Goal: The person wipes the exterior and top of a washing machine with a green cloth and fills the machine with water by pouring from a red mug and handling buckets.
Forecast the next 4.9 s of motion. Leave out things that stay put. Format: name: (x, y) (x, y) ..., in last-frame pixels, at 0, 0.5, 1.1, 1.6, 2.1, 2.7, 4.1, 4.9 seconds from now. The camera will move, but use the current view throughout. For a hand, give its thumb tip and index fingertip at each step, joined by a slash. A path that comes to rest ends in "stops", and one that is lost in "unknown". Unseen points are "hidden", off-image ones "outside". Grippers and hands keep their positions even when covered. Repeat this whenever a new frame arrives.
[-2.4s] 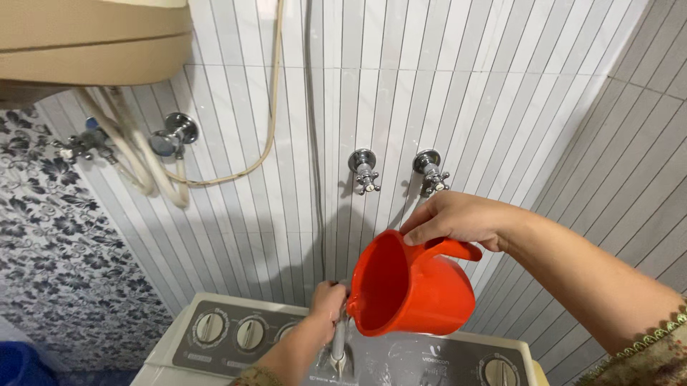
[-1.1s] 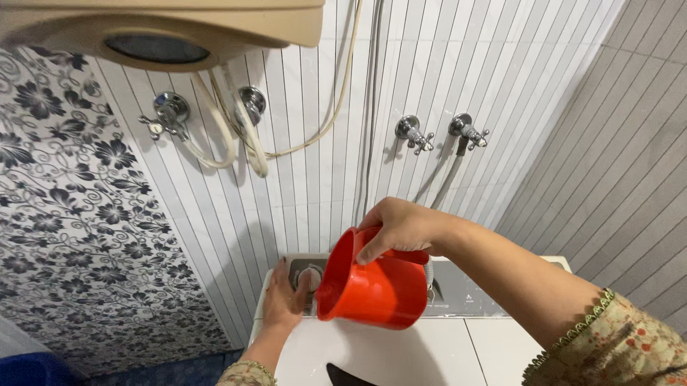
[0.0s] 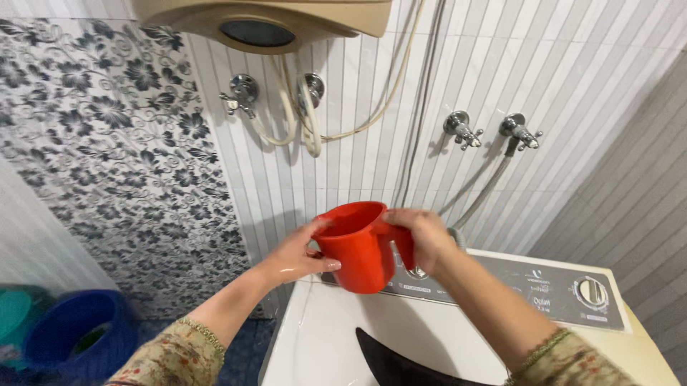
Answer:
red plastic mug: (360, 247) (311, 271) (364, 284) (394, 291) (414, 308) (358, 330) (335, 327) (285, 328)
left hand: (335, 261)/(323, 222) (292, 296)/(293, 260) (354, 286)/(357, 268) (398, 290)/(406, 266) (416, 312)/(434, 283) (363, 344)/(389, 310) (328, 337)/(341, 307) (280, 355)/(257, 306)
right hand: (389, 217)/(382, 215) (354, 314)/(368, 287) (370, 325)/(385, 291) (403, 314)/(428, 283) (449, 327)/(483, 307) (389, 365)/(421, 329) outside/(402, 357) (394, 300)/(398, 291)

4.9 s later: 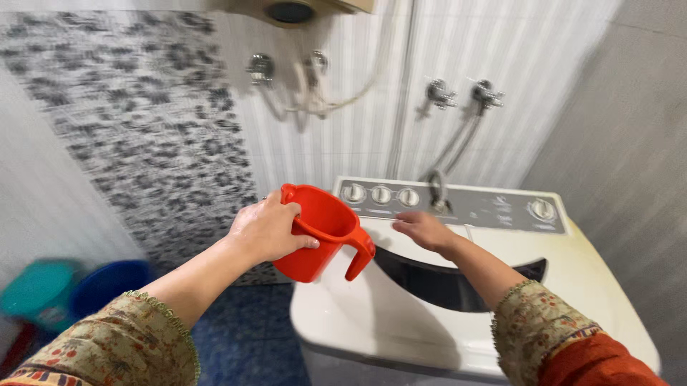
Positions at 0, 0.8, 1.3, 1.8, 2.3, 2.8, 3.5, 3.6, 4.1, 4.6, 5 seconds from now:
red plastic mug: (315, 233) outside outside outside outside outside outside outside outside outside outside
left hand: (313, 248)/(292, 220) outside unknown
right hand: (394, 225)/(397, 221) outside outside outside outside outside outside outside outside outside outside

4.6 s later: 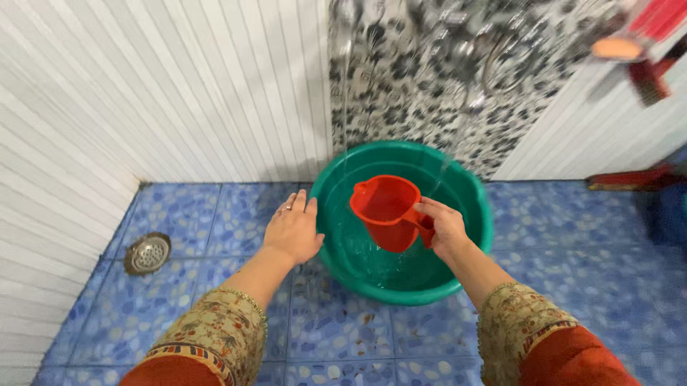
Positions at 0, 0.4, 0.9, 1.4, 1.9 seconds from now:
red plastic mug: (388, 212) (482, 160) outside hidden hidden
left hand: (320, 237)/(312, 197) (364, 146)/(367, 88) outside unknown
right hand: (419, 206)/(418, 198) (546, 142)/(543, 139) unknown

